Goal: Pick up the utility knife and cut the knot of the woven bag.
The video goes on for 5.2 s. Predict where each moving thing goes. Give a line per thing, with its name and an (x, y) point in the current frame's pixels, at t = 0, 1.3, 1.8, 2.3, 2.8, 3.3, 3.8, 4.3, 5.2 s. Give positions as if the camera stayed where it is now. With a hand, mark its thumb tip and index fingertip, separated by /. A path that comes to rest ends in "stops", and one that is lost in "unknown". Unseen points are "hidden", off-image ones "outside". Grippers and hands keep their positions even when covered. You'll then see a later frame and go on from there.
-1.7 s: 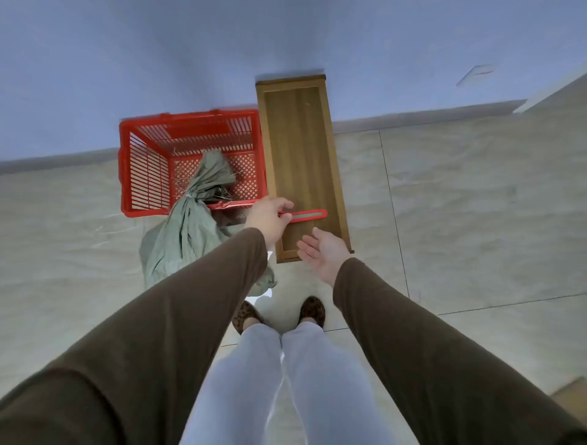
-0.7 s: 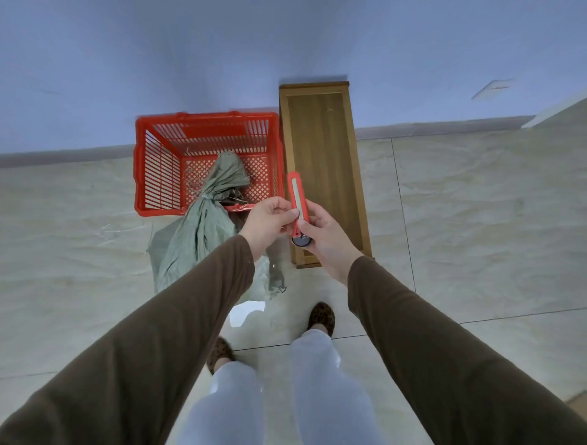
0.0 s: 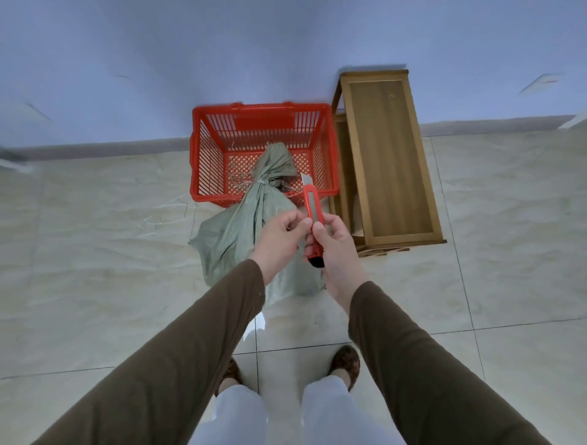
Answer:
red utility knife: (313, 220) (281, 189) (288, 187) (292, 184) (264, 192) (262, 203) (267, 223) (267, 213) (280, 201)
green woven bag: (252, 229) (263, 240) (264, 247) (270, 251) (268, 245) (265, 249) stops
left hand: (307, 220)/(313, 231) (264, 202)/(249, 171) (267, 210)/(267, 185) (276, 209)/(275, 188) (245, 197)/(236, 178) (243, 195)/(234, 177) (249, 200)/(246, 188) (257, 202)/(257, 203) (250, 199)/(248, 196)
right hand: (316, 225)/(309, 218) (280, 188)/(278, 190) (285, 187)/(283, 192) (285, 186)/(282, 187) (267, 197)/(261, 179) (261, 204)/(258, 187) (255, 214)/(258, 218) (261, 213)/(263, 213) (268, 202)/(272, 201)

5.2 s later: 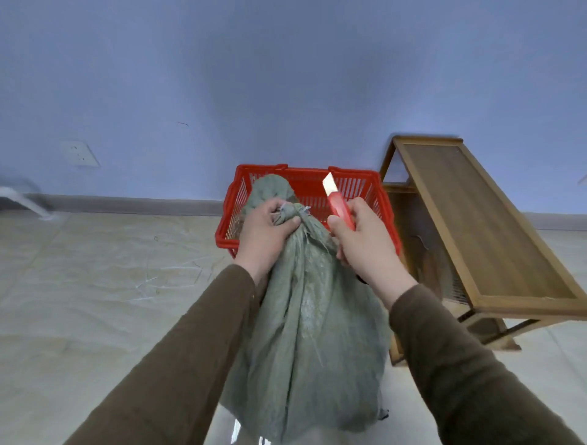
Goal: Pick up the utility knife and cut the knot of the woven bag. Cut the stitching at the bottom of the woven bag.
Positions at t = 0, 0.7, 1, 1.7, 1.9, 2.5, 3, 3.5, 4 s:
red utility knife: (343, 218) (341, 239) (351, 238) (353, 228) (346, 232) (368, 211) (410, 101) hidden outside
green woven bag: (305, 312) (301, 311) (295, 306) (294, 299) (290, 298) (295, 272) (316, 147) outside (320, 93)
white tie string: hidden (285, 212) (240, 211) hidden hidden hidden hidden hidden hidden
left hand: (297, 222)/(297, 214) (287, 215)/(283, 187) (243, 218)/(247, 196) (178, 238)/(142, 219) (216, 222)/(183, 206) (274, 197)/(275, 176) (264, 56)/(302, 110) (270, 51)/(295, 34) (265, 153)/(286, 88)
right hand: (325, 219)/(331, 219) (315, 223)/(316, 223) (328, 223)/(332, 219) (333, 215)/(339, 203) (323, 221)/(329, 184) (343, 185)/(331, 195) (358, 104)/(356, 69) unknown

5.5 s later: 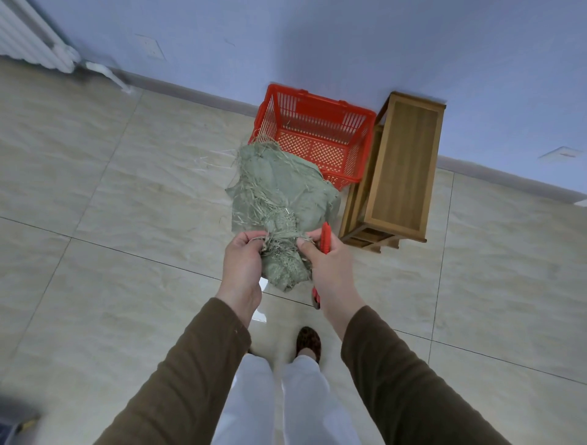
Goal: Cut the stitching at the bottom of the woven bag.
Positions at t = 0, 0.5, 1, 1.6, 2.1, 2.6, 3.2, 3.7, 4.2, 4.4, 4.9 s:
red utility knife: (324, 252) (330, 245) (347, 251) (358, 227) (346, 219) (362, 235) (366, 212) (347, 235) (355, 218) (400, 187) (361, 226)
green woven bag: (280, 209) (285, 218) (291, 221) (299, 213) (298, 216) (302, 212) (308, 216) (302, 221) (297, 224) (300, 220) (308, 202)
left hand: (262, 244)/(268, 235) (266, 241)/(277, 229) (294, 255)/(297, 242) (287, 219)/(292, 213) (303, 215)/(307, 219) (304, 212)/(315, 213) (302, 205)/(322, 212) (318, 216)/(324, 235) (305, 225)/(304, 235) (283, 212)/(282, 218) (324, 202)/(319, 185)
right hand: (296, 241)/(301, 244) (306, 233)/(303, 237) (334, 231)/(319, 229) (335, 218)/(334, 217) (315, 223)/(317, 221) (338, 222)/(338, 211) (330, 216)/(349, 210) (342, 232)/(350, 239) (350, 216)/(351, 216) (396, 189)/(392, 194) (328, 202)/(329, 209)

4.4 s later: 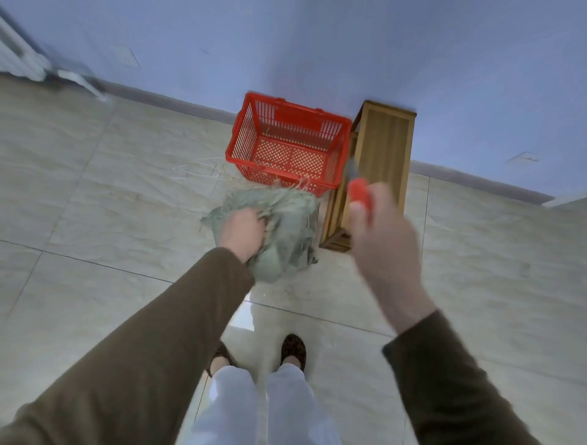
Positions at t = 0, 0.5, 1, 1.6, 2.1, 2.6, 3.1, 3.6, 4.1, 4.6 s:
red utility knife: (360, 195) (329, 232) (341, 236) (349, 253) (357, 237) (375, 236) (323, 241) (317, 250) (314, 249) (322, 251)
green woven bag: (273, 228) (277, 210) (278, 230) (284, 225) (290, 241) (292, 234) (292, 226) (289, 230) (288, 234) (279, 237)
left hand: (256, 220)/(255, 226) (293, 210)/(289, 193) (286, 248)/(286, 240) (253, 256)/(246, 246) (318, 288)/(313, 252) (303, 249)/(302, 250) (295, 238)/(300, 238) (293, 244)/(301, 230) (295, 245)/(292, 198) (305, 250)/(311, 253)
right hand: (356, 196)/(353, 201) (296, 210)/(299, 216) (310, 228)/(318, 231) (337, 226)/(321, 223) (334, 234)/(320, 229) (343, 233)/(359, 220) (312, 244)/(319, 254) (313, 251)/(323, 263) (309, 249)/(319, 265) (314, 248)/(318, 262)

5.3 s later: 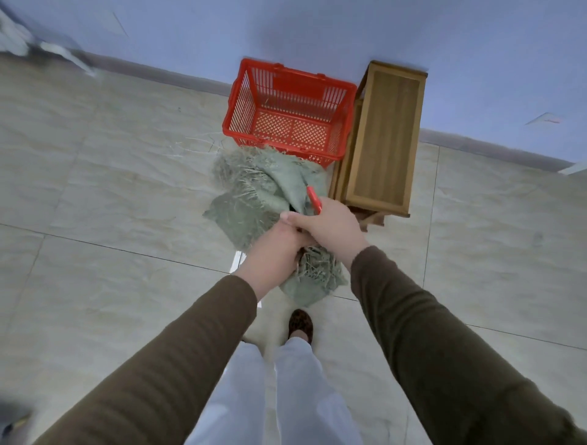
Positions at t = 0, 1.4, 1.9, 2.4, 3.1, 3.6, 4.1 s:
red utility knife: (316, 201) (369, 175) (311, 228) (311, 230) (307, 221) (312, 215) (320, 221)
green woven bag: (275, 209) (303, 233) (293, 238) (291, 241) (289, 242) (289, 237) (296, 249)
left hand: (291, 250)/(317, 242) (282, 203)/(292, 208) (279, 209)/(298, 199) (277, 211)/(294, 198) (284, 208)/(302, 196) (294, 212)/(304, 189) (304, 212)/(301, 226)
right hand: (286, 213)/(306, 216) (352, 175)/(366, 176) (308, 231)/(314, 236) (309, 231)/(315, 237) (305, 225)/(309, 229) (313, 218)/(308, 220) (316, 222)/(317, 225)

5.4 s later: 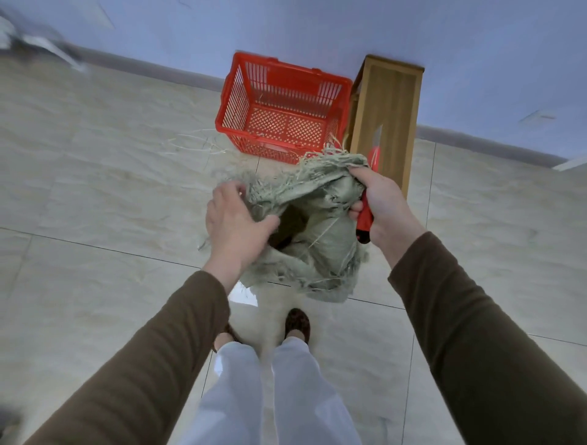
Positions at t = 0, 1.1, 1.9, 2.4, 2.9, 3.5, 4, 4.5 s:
red utility knife: (370, 188) (338, 184) (347, 182) (301, 231) (300, 225) (300, 219) (301, 224) (310, 199)
green woven bag: (298, 228) (291, 233) (298, 238) (288, 229) (288, 231) (286, 233) (286, 249) (282, 244)
left hand: (278, 219)/(248, 191) (270, 198)/(273, 200) (277, 210)/(283, 201) (269, 196)/(279, 195) (267, 199)/(272, 194) (274, 202)/(274, 166) (280, 219)/(284, 222) (257, 221)/(269, 218)
right hand: (348, 170)/(346, 178) (315, 176)/(323, 186) (323, 176)/(327, 173) (296, 234)/(292, 220) (294, 229)/(290, 220) (296, 224)/(289, 213) (299, 227)/(294, 229) (293, 210)/(296, 196)

